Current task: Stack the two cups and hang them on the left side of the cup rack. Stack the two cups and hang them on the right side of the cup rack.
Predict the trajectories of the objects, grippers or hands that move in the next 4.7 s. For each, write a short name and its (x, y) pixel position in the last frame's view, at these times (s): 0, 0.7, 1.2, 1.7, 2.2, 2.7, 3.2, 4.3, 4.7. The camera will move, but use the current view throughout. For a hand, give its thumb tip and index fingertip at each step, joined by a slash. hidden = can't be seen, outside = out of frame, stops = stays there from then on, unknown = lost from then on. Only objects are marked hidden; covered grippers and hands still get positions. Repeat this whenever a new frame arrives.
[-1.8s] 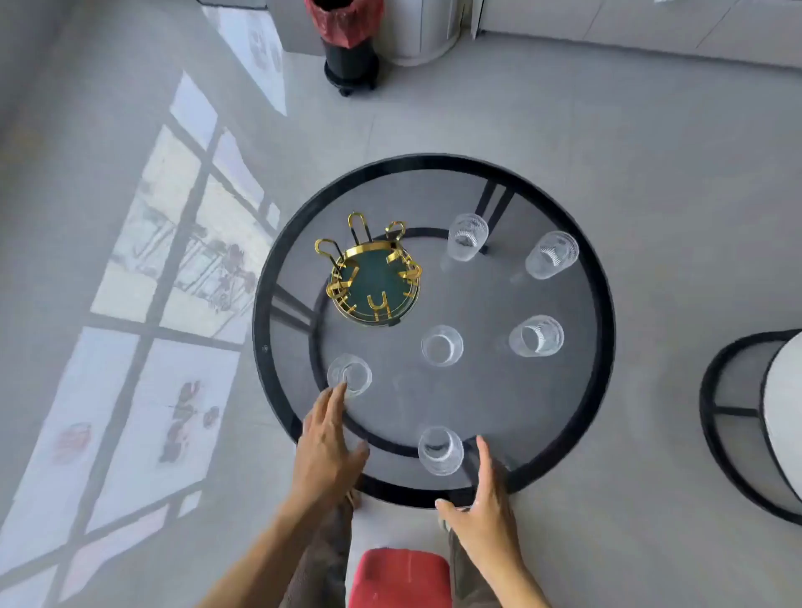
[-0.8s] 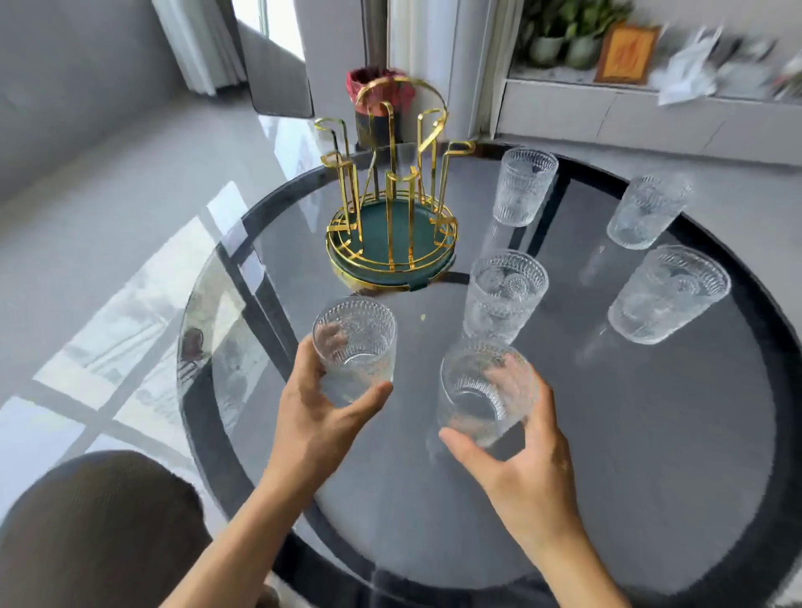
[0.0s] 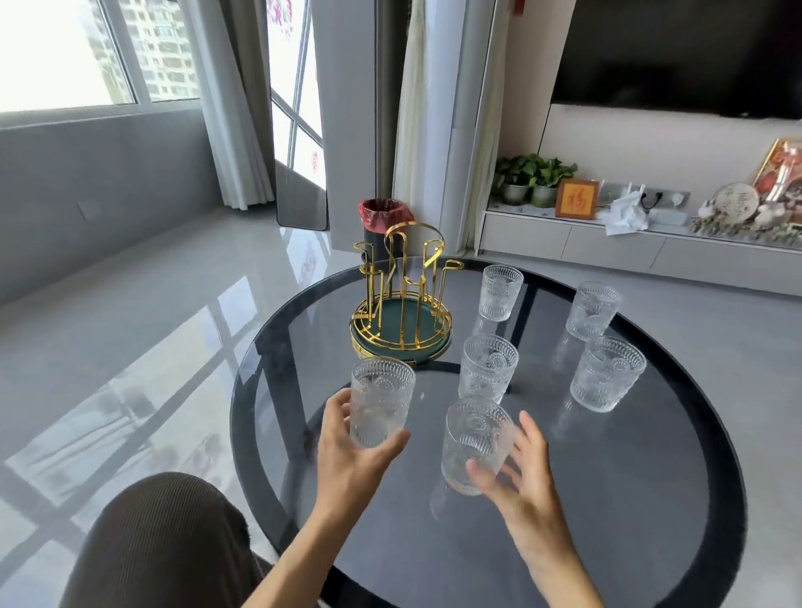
clear ribbed glass cup: (380, 401) (426, 248) (416, 274) (415, 303) stops
clear ribbed glass cup: (486, 369) (486, 369) (486, 369) (486, 369) (486, 369) (512, 341) (506, 250) (456, 283) (456, 283)
left hand: (409, 431)/(366, 392) (416, 234)/(410, 212) (402, 227)/(412, 216) (418, 226)/(413, 201) (493, 385)/(519, 334) (507, 361)/(517, 302) (443, 230)/(432, 210) (440, 262)/(426, 225) (495, 469)/(509, 394)
right hand: (465, 465)/(510, 407) (416, 282)/(442, 220) (396, 292)/(425, 242) (399, 319)/(430, 272) (536, 353)/(548, 338) (528, 347)/(514, 357) (511, 225)/(527, 228) (468, 309)/(489, 263) (505, 373)/(508, 355)

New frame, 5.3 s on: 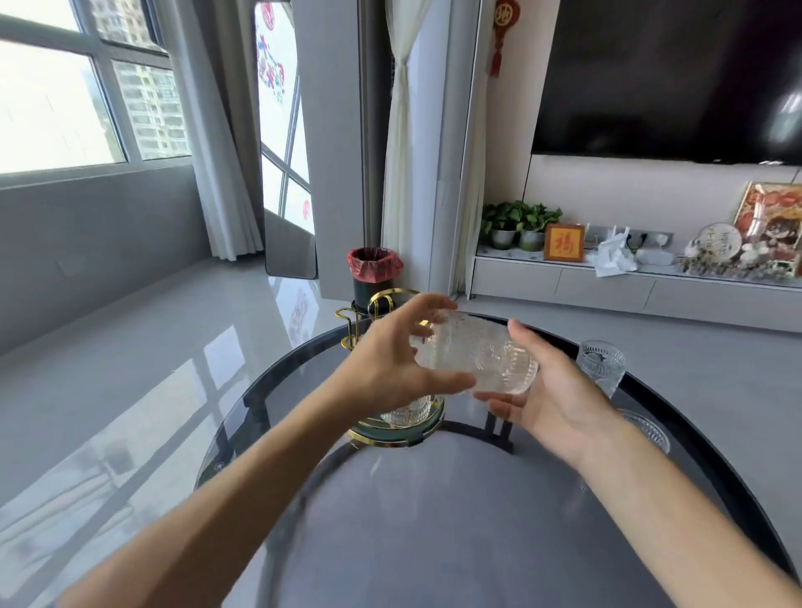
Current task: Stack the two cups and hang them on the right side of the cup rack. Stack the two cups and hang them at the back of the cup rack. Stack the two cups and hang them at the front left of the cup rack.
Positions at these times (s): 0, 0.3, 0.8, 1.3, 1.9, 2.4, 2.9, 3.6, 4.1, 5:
clear ribbed glass cup: (482, 353) (475, 251) (437, 293) (426, 317) stops
clear ribbed glass cup: (647, 432) (647, 432) (647, 432) (647, 432) (647, 432) (617, 453) (542, 405) (400, 235) (376, 291) (387, 318)
left hand: (472, 373)/(457, 306) (408, 301)/(398, 269) (386, 311)/(394, 282) (382, 311)/(392, 282) (499, 402)/(490, 330) (617, 499)/(577, 402) (561, 441)/(516, 372) (365, 330)/(350, 302) (376, 340)/(364, 317) (397, 341)/(385, 309)
right hand: (499, 318)/(485, 334) (470, 233)/(497, 223) (432, 312)/(430, 279) (428, 327)/(416, 308) (597, 403)/(569, 385) (649, 432)/(624, 443) (567, 410)/(545, 413) (395, 225)/(420, 208) (367, 291)/(377, 269) (471, 306)/(466, 315)

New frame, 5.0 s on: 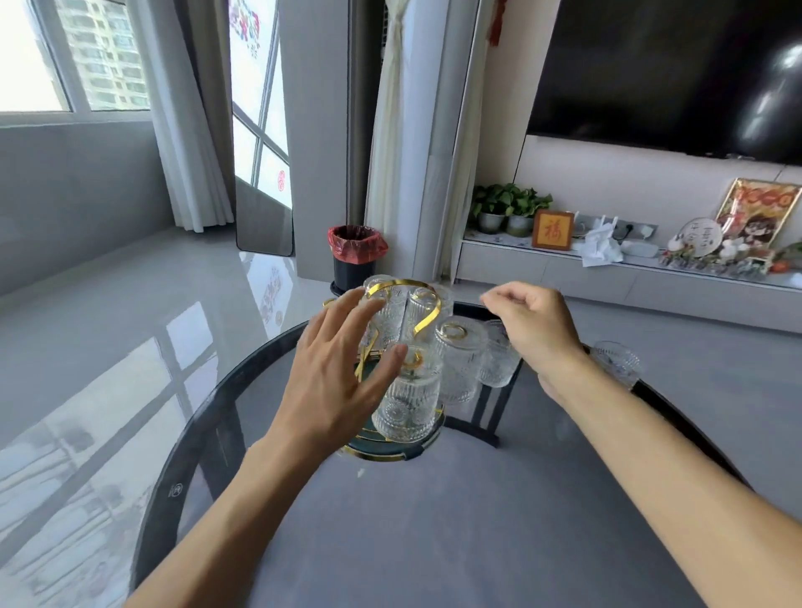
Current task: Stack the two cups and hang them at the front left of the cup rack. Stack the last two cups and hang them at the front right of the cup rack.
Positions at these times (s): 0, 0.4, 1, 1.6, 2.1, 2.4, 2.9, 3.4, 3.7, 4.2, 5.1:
clear ribbed glass cup: (499, 356) (499, 356) (514, 352) (566, 404) (342, 271) (304, 263) (331, 324) stops
clear ribbed glass cup: (615, 364) (615, 364) (615, 364) (615, 364) (615, 364) (615, 364) (615, 364) (615, 364) (615, 364) (615, 364) (626, 413)
left hand: (406, 350)/(389, 307) (563, 451)/(550, 384) (527, 352)/(507, 313) (589, 433)/(558, 353) (368, 323)/(322, 254) (334, 299)/(295, 245) (343, 361)/(322, 309) (340, 367)/(315, 321) (373, 308)/(360, 242) (603, 427)/(580, 341) (663, 403)/(625, 365)
right hand: (491, 306)/(484, 316) (587, 448)/(583, 446) (554, 450)/(548, 437) (587, 388)/(548, 387) (408, 233)/(389, 240) (380, 278)/(378, 299) (387, 284)/(380, 278) (385, 295)/(384, 265) (487, 336)/(491, 302) (630, 453)/(639, 415) (668, 440)/(645, 441)

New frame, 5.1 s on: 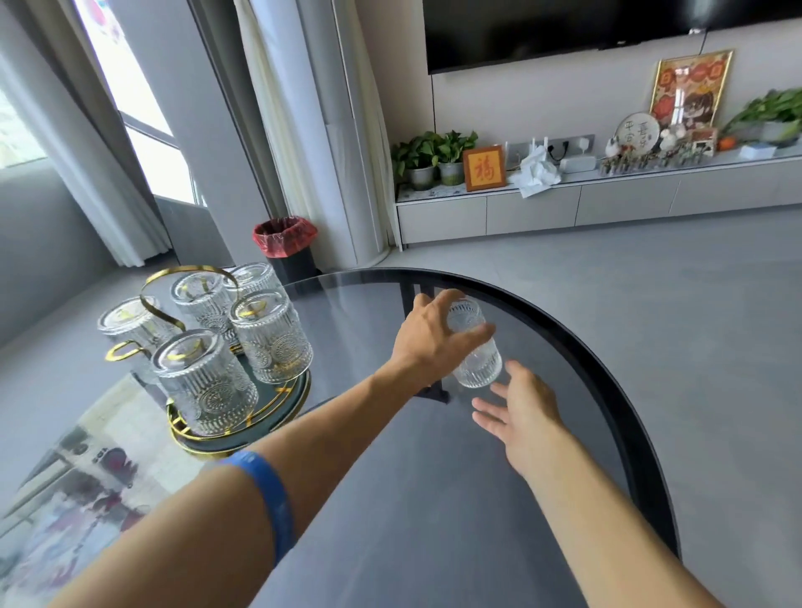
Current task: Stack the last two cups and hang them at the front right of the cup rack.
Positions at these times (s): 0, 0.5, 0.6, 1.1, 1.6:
clear ribbed glass cup: (471, 343) (299, 346) (227, 333) (50, 323) (142, 365)
left hand: (493, 325)/(466, 294) (274, 379)/(251, 307) (218, 384)/(202, 286) (68, 335)/(27, 305) (149, 390)/(117, 339)
right hand: (505, 362)/(497, 367) (296, 306)/(310, 326) (189, 280)/(233, 295) (141, 273)/(146, 250) (174, 304)/(144, 261)

